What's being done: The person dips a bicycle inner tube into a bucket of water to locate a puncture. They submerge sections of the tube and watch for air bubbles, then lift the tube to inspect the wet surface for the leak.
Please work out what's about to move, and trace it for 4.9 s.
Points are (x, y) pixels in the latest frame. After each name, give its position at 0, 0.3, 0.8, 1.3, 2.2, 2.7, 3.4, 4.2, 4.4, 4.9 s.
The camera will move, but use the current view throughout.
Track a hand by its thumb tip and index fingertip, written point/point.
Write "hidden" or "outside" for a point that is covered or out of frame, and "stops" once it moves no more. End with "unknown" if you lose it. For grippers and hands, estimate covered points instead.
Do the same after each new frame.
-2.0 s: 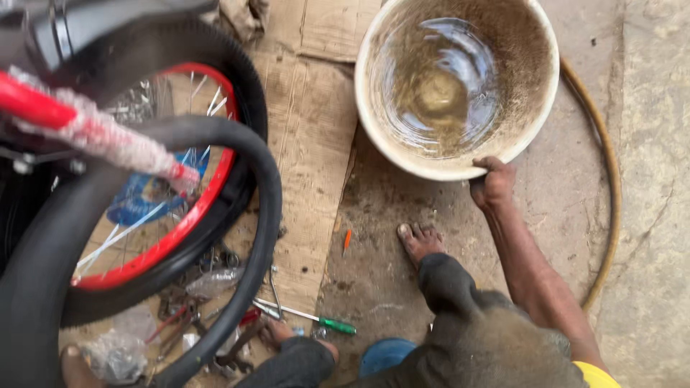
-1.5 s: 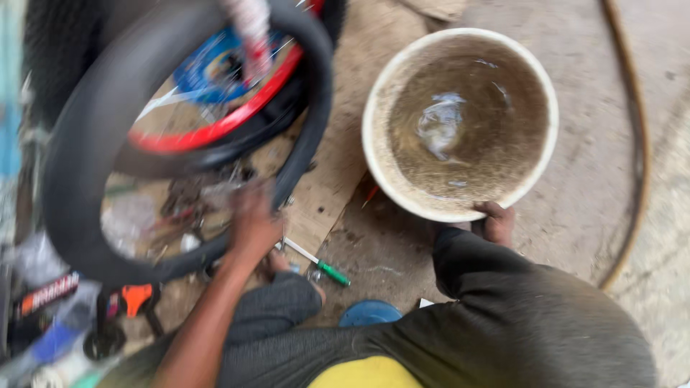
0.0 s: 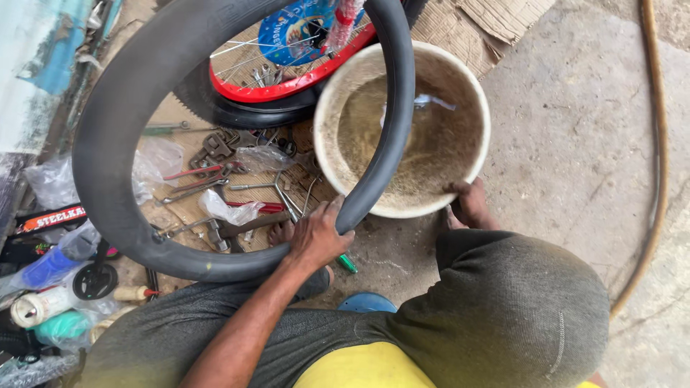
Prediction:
black bicycle inner tube: (377, 172) (387, 173) (390, 162) (395, 148) (395, 150) (396, 147) (396, 146) (407, 161) (409, 177) (411, 158)
left hand: (350, 233)/(338, 192) (366, 228)/(365, 187) (370, 213)/(374, 181) (377, 193)/(384, 167) (384, 189)/(379, 182) (387, 186)/(378, 178) (387, 187)/(379, 178) (394, 189)/(401, 168) (391, 194)/(398, 172) (371, 193)/(384, 172)
right hand: (450, 187)/(446, 178) (447, 179)/(443, 173) (480, 115)/(503, 91) (412, 85)/(417, 21) (403, 96)/(411, 36) (401, 94)/(411, 37) (400, 94)/(412, 41) (423, 152)/(396, 140) (407, 179)/(395, 158) (445, 128)/(434, 105)

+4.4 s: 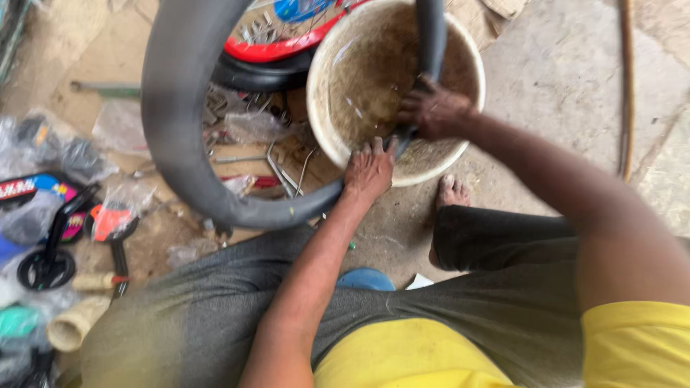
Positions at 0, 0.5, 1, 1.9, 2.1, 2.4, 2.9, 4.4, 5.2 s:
black bicycle inner tube: (401, 138) (402, 119) (394, 108) (395, 110) (397, 110) (397, 115) (387, 137) (388, 108) (388, 104)
left hand: (387, 153)/(393, 131) (366, 152)/(379, 130) (375, 134)/(371, 123) (376, 143)/(365, 132) (375, 145)/(365, 135) (376, 142)/(374, 133) (369, 147)/(384, 135) (362, 135)/(357, 122) (362, 137)/(358, 121)
right hand: (405, 137)/(392, 116) (443, 87)/(433, 62) (451, 76)/(436, 61) (440, 83)/(435, 70) (446, 84)/(436, 70) (451, 85)/(440, 76) (397, 148)/(385, 118) (447, 96)/(439, 81) (443, 98)/(434, 79)

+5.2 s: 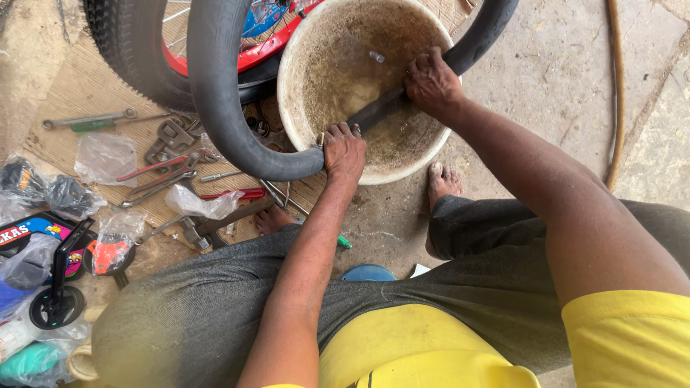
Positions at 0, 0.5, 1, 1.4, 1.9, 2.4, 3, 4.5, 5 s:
black bicycle inner tube: (373, 111) (390, 115) (377, 130) (371, 120) (372, 112) (369, 115) (366, 113) (367, 113) (367, 120)
left hand: (350, 148)/(345, 133) (357, 140)/(367, 125) (351, 148)/(363, 137) (331, 140)/(322, 125) (325, 128)/(316, 117) (325, 132)/(316, 125) (326, 128)/(313, 123) (325, 131)/(314, 124) (318, 130)/(312, 122)
right hand: (428, 97)/(417, 79) (439, 94)/(423, 71) (410, 122)/(394, 108) (433, 99)/(418, 82) (434, 100)/(429, 81) (434, 101)/(433, 90) (433, 101)/(430, 92) (427, 105)/(423, 96) (418, 108)/(417, 87)

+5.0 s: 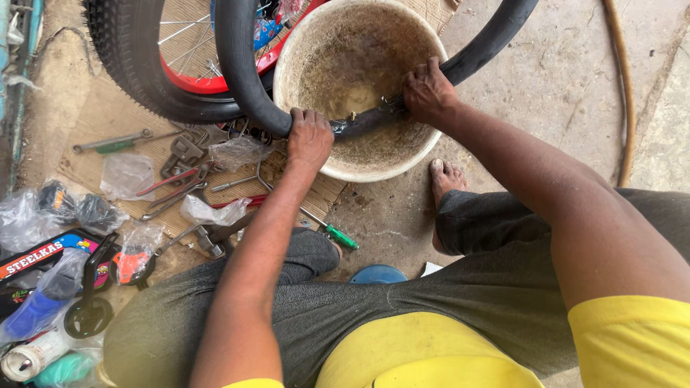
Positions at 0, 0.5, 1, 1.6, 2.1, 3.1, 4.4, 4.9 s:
black bicycle inner tube: (367, 121) (337, 133) (379, 106) (387, 100) (381, 99) (322, 168) (300, 46) outside
left hand: (320, 134)/(313, 127) (273, 116)/(266, 106) (318, 101)/(311, 95) (321, 98)/(316, 93) (315, 99)/(311, 92) (307, 204)/(267, 201) (289, 6)/outside (295, 14)/outside
right hand: (416, 104)/(415, 83) (407, 119)/(391, 99) (473, 82)/(465, 74) (466, 80)/(476, 68) (460, 79)/(468, 69) (350, 150)/(346, 153) (311, 2)/outside outside

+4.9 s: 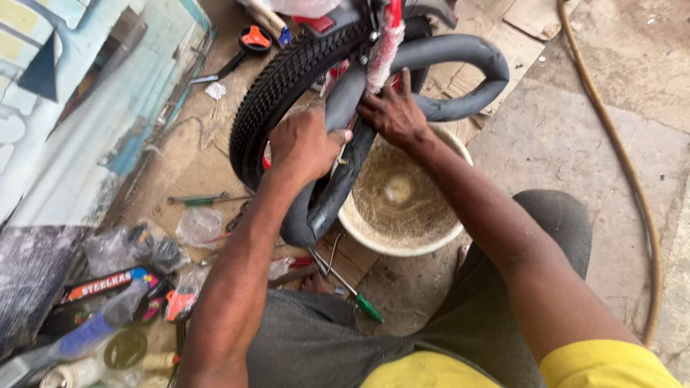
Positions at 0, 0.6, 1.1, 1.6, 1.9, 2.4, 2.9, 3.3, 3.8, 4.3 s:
black bicycle inner tube: (350, 113) (354, 97) (350, 125) (334, 108) (351, 104) (300, 190) (327, 271) (315, 276) (347, 235) (384, 211)
left hand: (352, 133)/(324, 114) (367, 117)/(324, 121) (355, 169)/(327, 156) (340, 168)/(296, 153) (366, 111)/(340, 97) (261, 322)/(237, 293) (138, 218)/(118, 189) (125, 203)/(113, 176) (230, 226)/(177, 201) (357, 262)/(366, 234)
right hand: (369, 117)/(354, 106) (369, 110)/(358, 101) (368, 104)/(359, 90) (373, 103)/(365, 97) (374, 106)/(367, 98) (372, 91)/(372, 80) (403, 136)/(387, 129) (399, 178)/(369, 158) (434, 175)/(418, 161) (430, 169)/(406, 160)

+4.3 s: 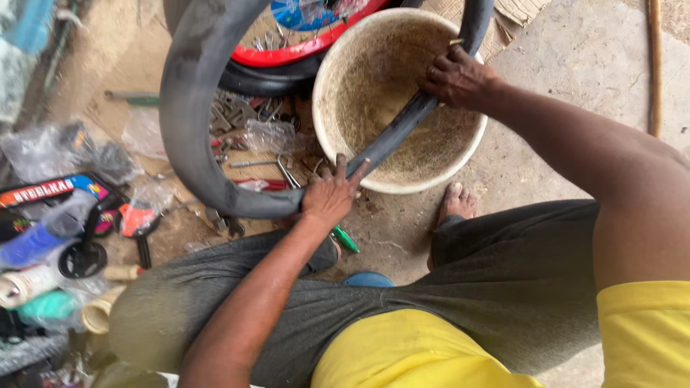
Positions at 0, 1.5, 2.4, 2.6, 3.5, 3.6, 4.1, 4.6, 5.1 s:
black bicycle inner tube: (388, 138) (394, 130) (397, 136) (403, 121) (395, 123) (394, 122) (398, 120) (389, 144) (396, 130)
left hand: (354, 193)/(366, 162) (361, 175)/(367, 154) (360, 164)/(378, 142) (363, 156)/(375, 136) (357, 156)/(368, 136) (358, 156)/(367, 137) (362, 150)/(371, 134) (359, 154)/(383, 144) (356, 141)/(353, 128)
right hand: (446, 94)/(420, 80) (454, 98)/(424, 88) (455, 111)/(432, 94) (462, 95)/(439, 75) (456, 107)/(438, 89) (455, 107)/(437, 89) (464, 106)/(441, 91) (431, 146)/(405, 124) (445, 125)/(424, 112)

